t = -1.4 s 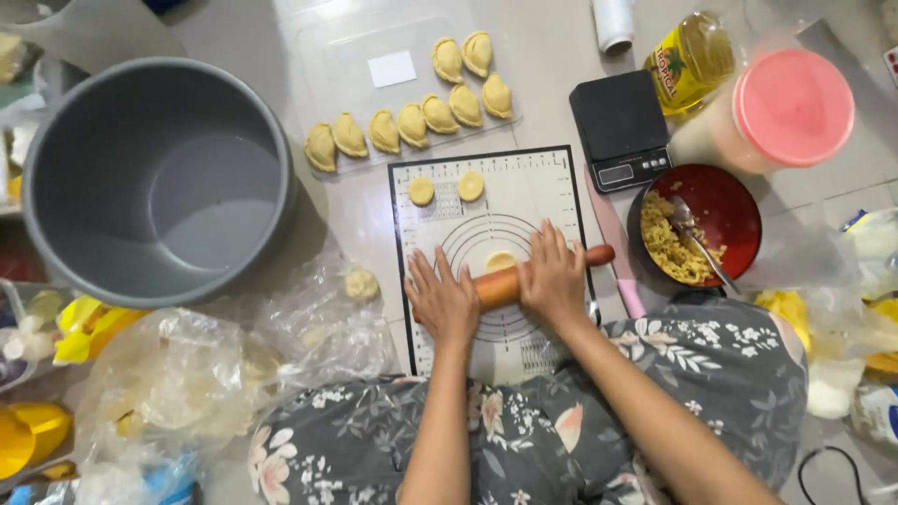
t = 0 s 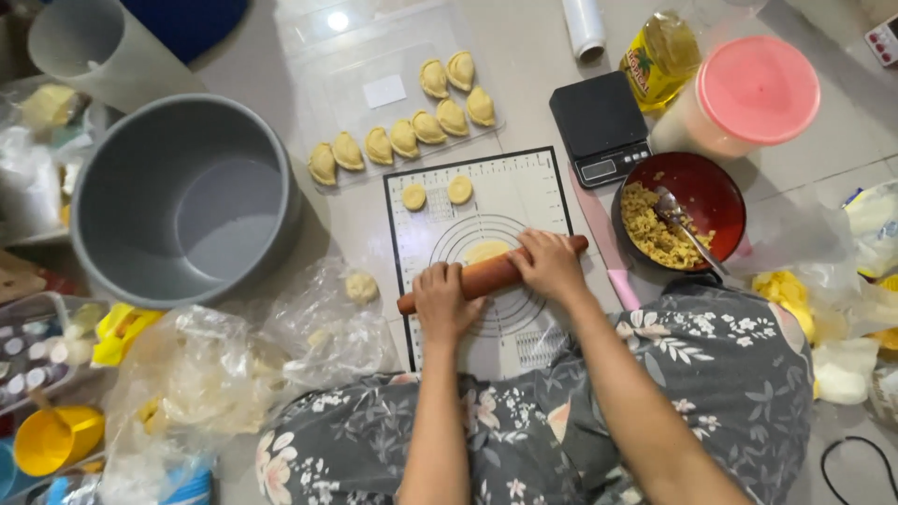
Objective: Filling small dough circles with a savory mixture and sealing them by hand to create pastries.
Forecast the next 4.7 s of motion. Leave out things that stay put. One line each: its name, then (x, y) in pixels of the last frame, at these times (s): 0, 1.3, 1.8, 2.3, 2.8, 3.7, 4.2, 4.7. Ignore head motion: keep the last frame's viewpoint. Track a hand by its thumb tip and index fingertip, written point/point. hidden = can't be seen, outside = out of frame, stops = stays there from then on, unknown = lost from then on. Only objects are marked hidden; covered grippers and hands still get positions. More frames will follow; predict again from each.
wooden rolling pin: (491, 275) (477, 273) (484, 269) (502, 283) (490, 264) (484, 276) (489, 254) (508, 280)
left hand: (481, 299)/(460, 270) (438, 262)/(409, 247) (436, 238)/(409, 217) (472, 279)/(458, 258) (442, 213)/(414, 195) (441, 266)/(415, 251) (427, 218)/(408, 196) (471, 269)/(451, 249)
right hand: (511, 252)/(518, 239) (489, 245)/(502, 213) (492, 216)/(510, 189) (525, 264)/(540, 235) (508, 210)/(531, 186) (503, 242)/(507, 219) (489, 181)/(504, 164) (533, 249)/(542, 229)

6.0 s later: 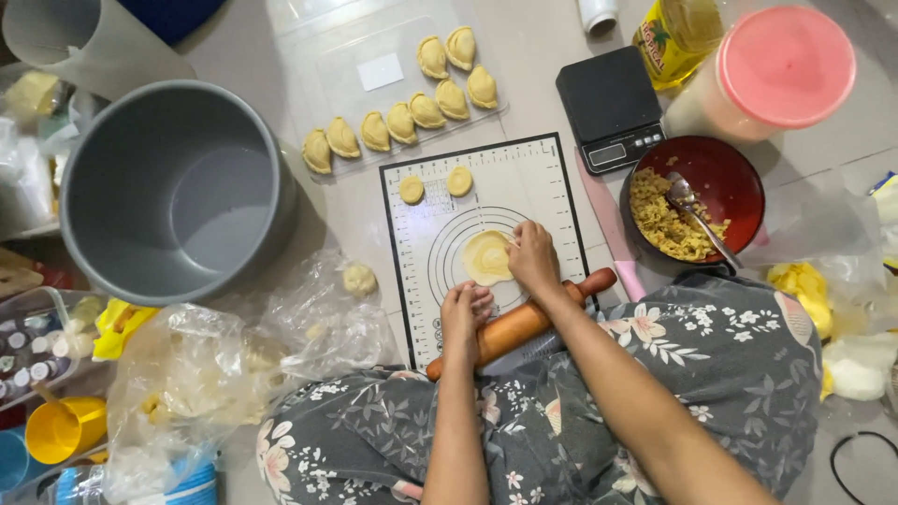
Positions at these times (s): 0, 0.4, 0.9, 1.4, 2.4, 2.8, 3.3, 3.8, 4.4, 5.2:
yellow dough circle: (488, 257) (471, 292) (490, 293) (478, 289) (467, 251) stops
small pale dough piece: hidden hidden hidden hidden hidden hidden hidden hidden (358, 317) (473, 349)
crumpled clear plastic bag: (323, 317) (323, 317) (323, 317) (323, 317) (323, 327) (308, 316) (299, 320) (303, 319) (314, 331) (311, 355)
left hand: (467, 285)/(473, 283) (442, 280)/(466, 277) (457, 280)/(475, 272) (465, 299)/(461, 291) (306, 352)/(306, 351) (395, 316)/(392, 297) (294, 345)/(294, 332) (257, 363)/(235, 332) (291, 361)/(244, 318) (470, 361)/(463, 338)
right hand: (508, 249)/(517, 237) (482, 313)/(483, 311) (501, 276)/(500, 277) (496, 278)/(497, 265) (491, 297)/(488, 294) (412, 360)/(403, 357) (326, 322)/(307, 308) (318, 334)/(305, 324) (362, 323)/(365, 316) (471, 352)/(472, 335)

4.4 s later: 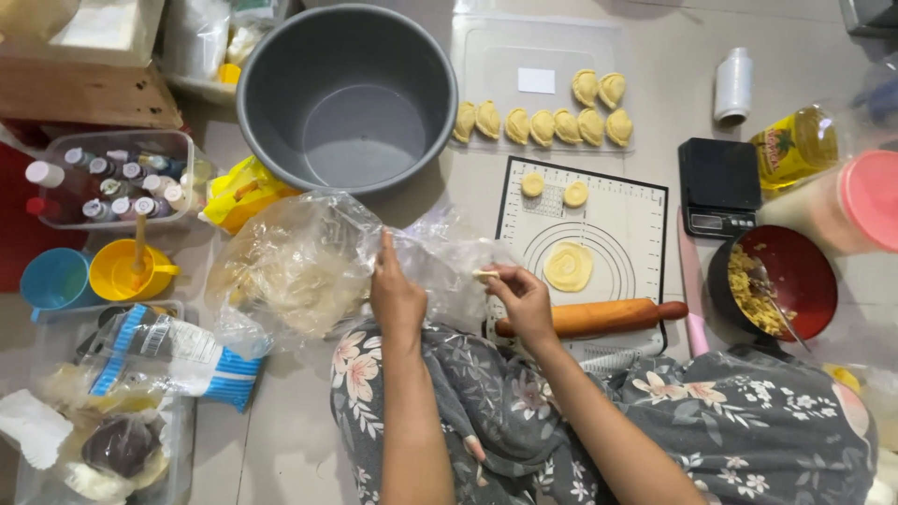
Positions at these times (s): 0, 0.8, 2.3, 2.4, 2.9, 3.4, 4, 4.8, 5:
wooden rolling pin: (593, 318) (593, 318) (601, 323) (602, 334) (590, 349) stops
small pale dough piece: (485, 274) (588, 339) (638, 293) (635, 291) (590, 314) (585, 310) (589, 315) stops
crumpled clear plastic bag: (438, 271) (466, 281) (466, 281) (466, 281) (466, 281) (432, 262) (443, 265) stops
left hand: (405, 288)/(387, 232) (588, 346)/(582, 326) (567, 332)/(563, 315) (570, 335)/(563, 320) (520, 309)/(510, 303) (442, 290)/(425, 268) (483, 298)/(483, 264) (552, 359)/(555, 337) (552, 361)/(554, 335)
right hand: (487, 280)/(490, 275) (585, 340)/(588, 328) (646, 311)/(632, 289) (644, 307)/(629, 283) (595, 320)/(597, 310) (591, 318)/(593, 307) (587, 312)/(594, 293) (574, 263)/(575, 258) (567, 263)/(579, 251)

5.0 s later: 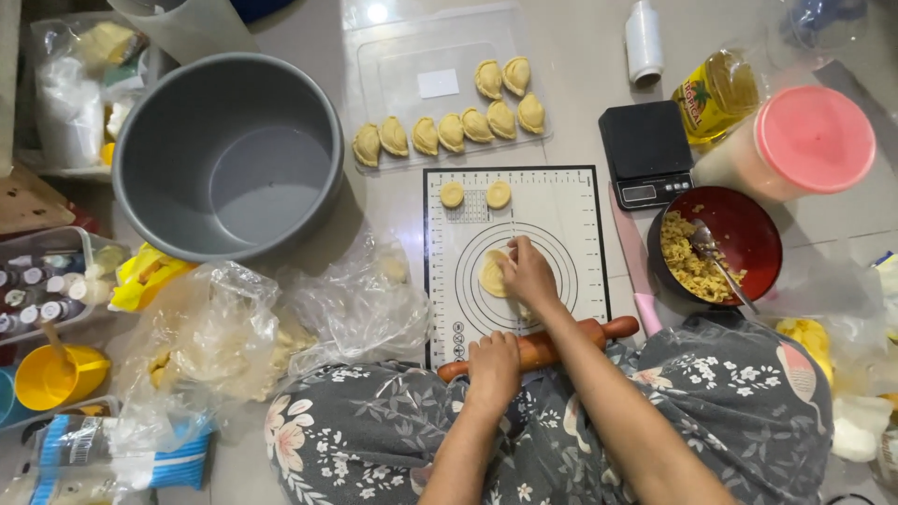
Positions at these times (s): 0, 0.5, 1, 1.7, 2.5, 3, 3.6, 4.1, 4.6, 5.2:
wooden rolling pin: (539, 348) (540, 352) (539, 351) (531, 292) (531, 290) (535, 309) (545, 337) (546, 339) (546, 339) (527, 283)
yellow dough circle: (498, 274) (515, 251) (534, 217) stops
small pale dough piece: (528, 316) (528, 316) (524, 309) hidden hidden (522, 277) (519, 287) (523, 290) (520, 286) hidden
left hand: (507, 368)/(504, 341) (508, 372)/(506, 344) (507, 374)/(504, 346) (517, 312)/(500, 279) (496, 265)/(472, 245) (507, 312)/(493, 297) (525, 366)/(514, 333) (529, 369)/(516, 333) (529, 367)/(515, 328) (509, 261)/(476, 238)
right hand: (500, 265)/(510, 249) (537, 247)/(538, 237) (526, 304)/(524, 300) (539, 272)/(549, 258) (535, 270)/(548, 246) (542, 299)/(550, 284) (518, 277)/(516, 270) (518, 277)/(522, 275) (527, 279)/(530, 275) (531, 255)/(544, 237)

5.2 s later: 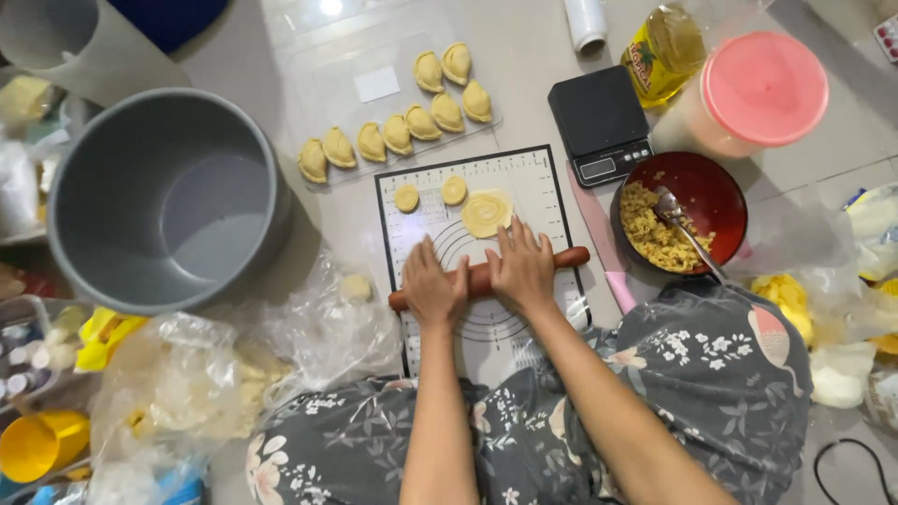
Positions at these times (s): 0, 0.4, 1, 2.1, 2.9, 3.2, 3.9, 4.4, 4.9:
wooden rolling pin: (487, 279) (482, 280) (479, 266) (481, 271) (494, 308) (485, 289) (471, 304) (481, 300) (476, 273)
left hand: (467, 259)/(430, 239) (447, 260)/(410, 237) (473, 270)/(447, 229) (440, 246)/(417, 227) (460, 336)/(462, 301) (463, 272)/(432, 241) (434, 285)/(400, 262) (447, 313)/(432, 295) (429, 244)/(408, 224)
right hand: (488, 249)/(500, 228) (484, 249)/(497, 223) (470, 218)/(497, 189) (488, 234)/(498, 203) (499, 315)/(509, 283) (482, 260)/(498, 233) (472, 294)/(485, 258) (500, 324)/(494, 279) (473, 237)/(495, 204)

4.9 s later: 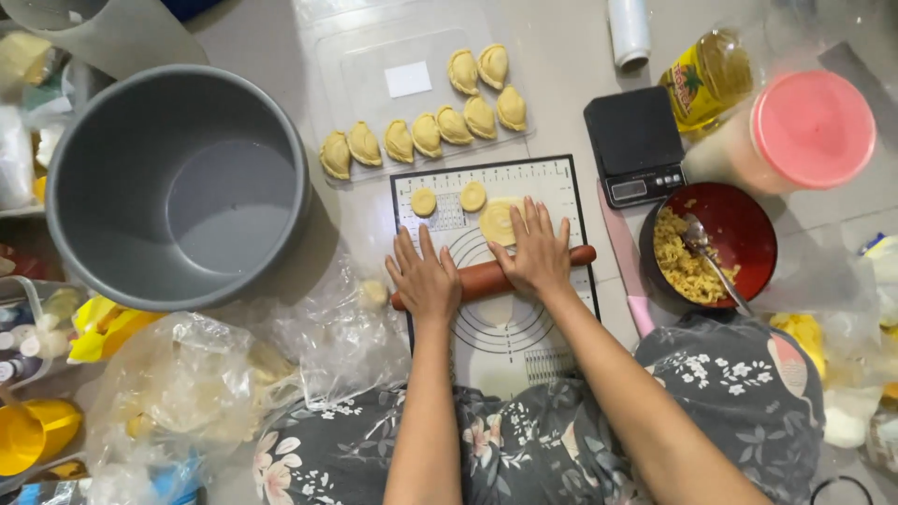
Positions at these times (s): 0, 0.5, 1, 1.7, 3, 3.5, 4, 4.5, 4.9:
wooden rolling pin: (490, 279) (510, 304) (527, 358) stops
yellow dough circle: (501, 220) (501, 220) (501, 220) (507, 221) (463, 309) (463, 306) (477, 319) (491, 316) (523, 305)
small pale dough piece: (495, 309) (495, 309) (495, 309) (495, 309) (510, 304) (533, 332) (489, 336) (496, 328) hidden
left hand: (445, 249)/(423, 227) (476, 309)/(465, 282) (490, 344)/(481, 332) (496, 330)/(498, 320) (444, 296)/(444, 283) (435, 292)/(443, 282) (440, 292)/(479, 292) (474, 306)/(481, 296) (505, 311)/(497, 284)
right hand: (491, 243)/(513, 209) (527, 301)/(544, 268) (537, 287)/(541, 264) (525, 215)/(527, 210) (505, 267)/(508, 267) (512, 295)/(514, 299) (494, 311)/(495, 310) (505, 294)/(517, 287) (554, 383)/(536, 339)

